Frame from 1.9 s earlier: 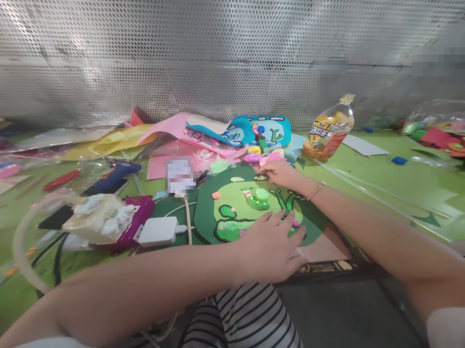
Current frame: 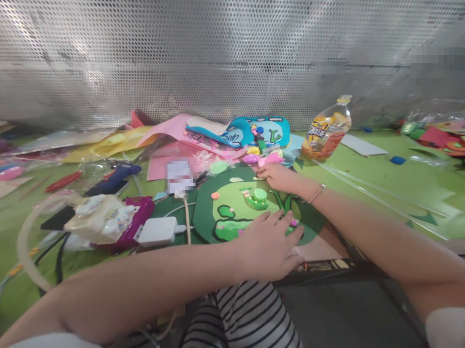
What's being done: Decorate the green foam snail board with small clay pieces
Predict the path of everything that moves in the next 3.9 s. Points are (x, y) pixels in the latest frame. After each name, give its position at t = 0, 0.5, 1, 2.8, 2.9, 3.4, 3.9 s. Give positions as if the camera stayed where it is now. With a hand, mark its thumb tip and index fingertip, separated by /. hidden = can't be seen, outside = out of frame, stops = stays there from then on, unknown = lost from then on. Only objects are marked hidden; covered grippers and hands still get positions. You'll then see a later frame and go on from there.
small clear bag of dark clay: (201, 178) (201, 178) (201, 178) (201, 178) (201, 178) (233, 157) (280, 207)
left hand: (308, 259)/(303, 228) (308, 259)/(303, 228) (308, 260)/(303, 228) (308, 260)/(302, 226) (308, 260)/(301, 227) (306, 258)/(300, 225) (296, 209)/(289, 207)

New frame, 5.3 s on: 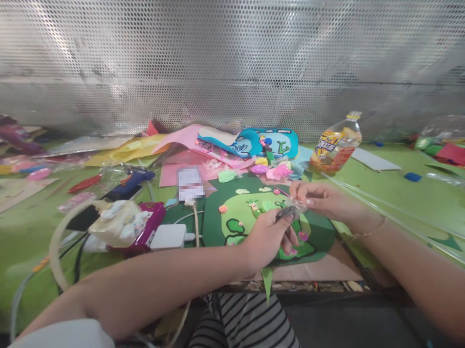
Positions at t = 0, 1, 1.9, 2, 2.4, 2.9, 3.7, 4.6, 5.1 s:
small clear bag of dark clay: (288, 213) (294, 220) (305, 247) stops
thin strip of dark clay: hidden hidden (277, 191) (285, 178) (283, 174) (279, 178) (282, 180) (276, 182) (277, 182)
left hand: (293, 213)/(295, 223) (299, 216)/(296, 232) (332, 263)/(297, 266) (333, 263)/(298, 268) (330, 261)/(299, 267) (328, 258)/(309, 268) (328, 258)/(304, 268) (332, 260)/(300, 266) (334, 262)/(296, 264)
right hand: (303, 200)/(301, 206) (293, 214)/(296, 219) (275, 192)/(280, 194) (271, 188)/(277, 191) (280, 175)/(272, 168) (275, 181)/(274, 179) (276, 182)/(275, 179) (276, 186)/(275, 179) (276, 181)/(281, 181)

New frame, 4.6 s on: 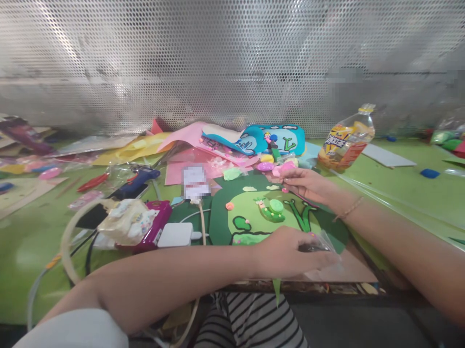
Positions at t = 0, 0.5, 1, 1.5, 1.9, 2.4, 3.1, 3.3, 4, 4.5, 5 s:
left hand: (348, 261)/(311, 266) (350, 263)/(307, 264) (350, 266)/(307, 264) stops

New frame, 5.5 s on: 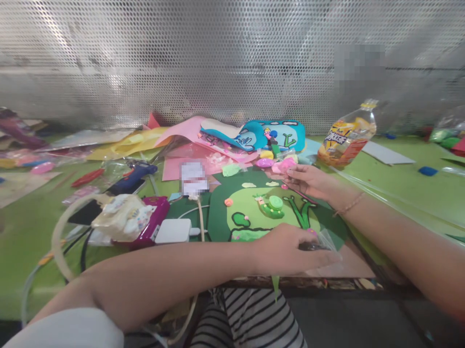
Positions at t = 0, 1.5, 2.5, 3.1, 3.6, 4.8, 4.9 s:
small clear bag of dark clay: (316, 244) (332, 289) (342, 327) stops
left hand: (352, 263)/(307, 261) (359, 321)/(315, 290) outside/(312, 310) outside/(311, 312) outside/(310, 312) outside/(311, 312) outside/(311, 312)

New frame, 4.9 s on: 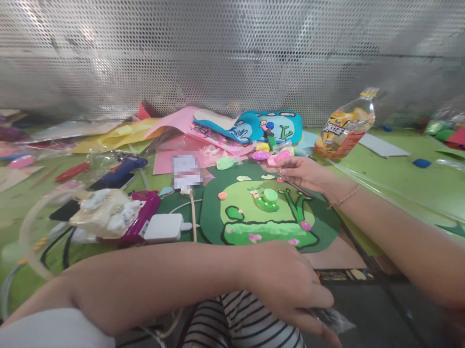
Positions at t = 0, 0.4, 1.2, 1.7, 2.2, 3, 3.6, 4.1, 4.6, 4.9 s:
thin strip of dark clay: (278, 171) (277, 171) (279, 166) (273, 169) (270, 171) stops
left hand: outside/(303, 303) (334, 347)/(302, 304) (329, 342)/(302, 304) (332, 346)/(303, 304) stops
right hand: (280, 174)/(277, 167) (280, 176)/(276, 166) (279, 165)/(275, 163) (274, 169)/(265, 167) (273, 170)/(262, 167) (272, 172)/(265, 171) stops

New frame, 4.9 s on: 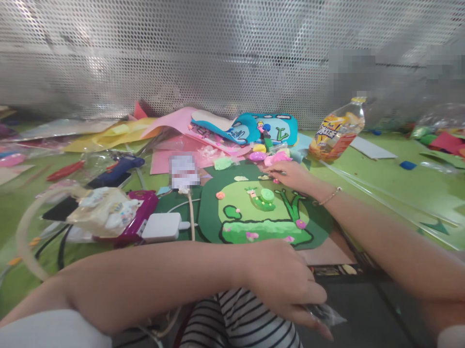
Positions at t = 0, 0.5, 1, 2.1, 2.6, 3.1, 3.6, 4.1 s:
right hand: (271, 174)/(262, 172) (271, 175)/(264, 172) (271, 176)/(267, 175) (276, 177)/(265, 177) (277, 178)/(270, 180) (277, 184)/(272, 187) (277, 181)/(265, 181) (276, 181)/(262, 179)

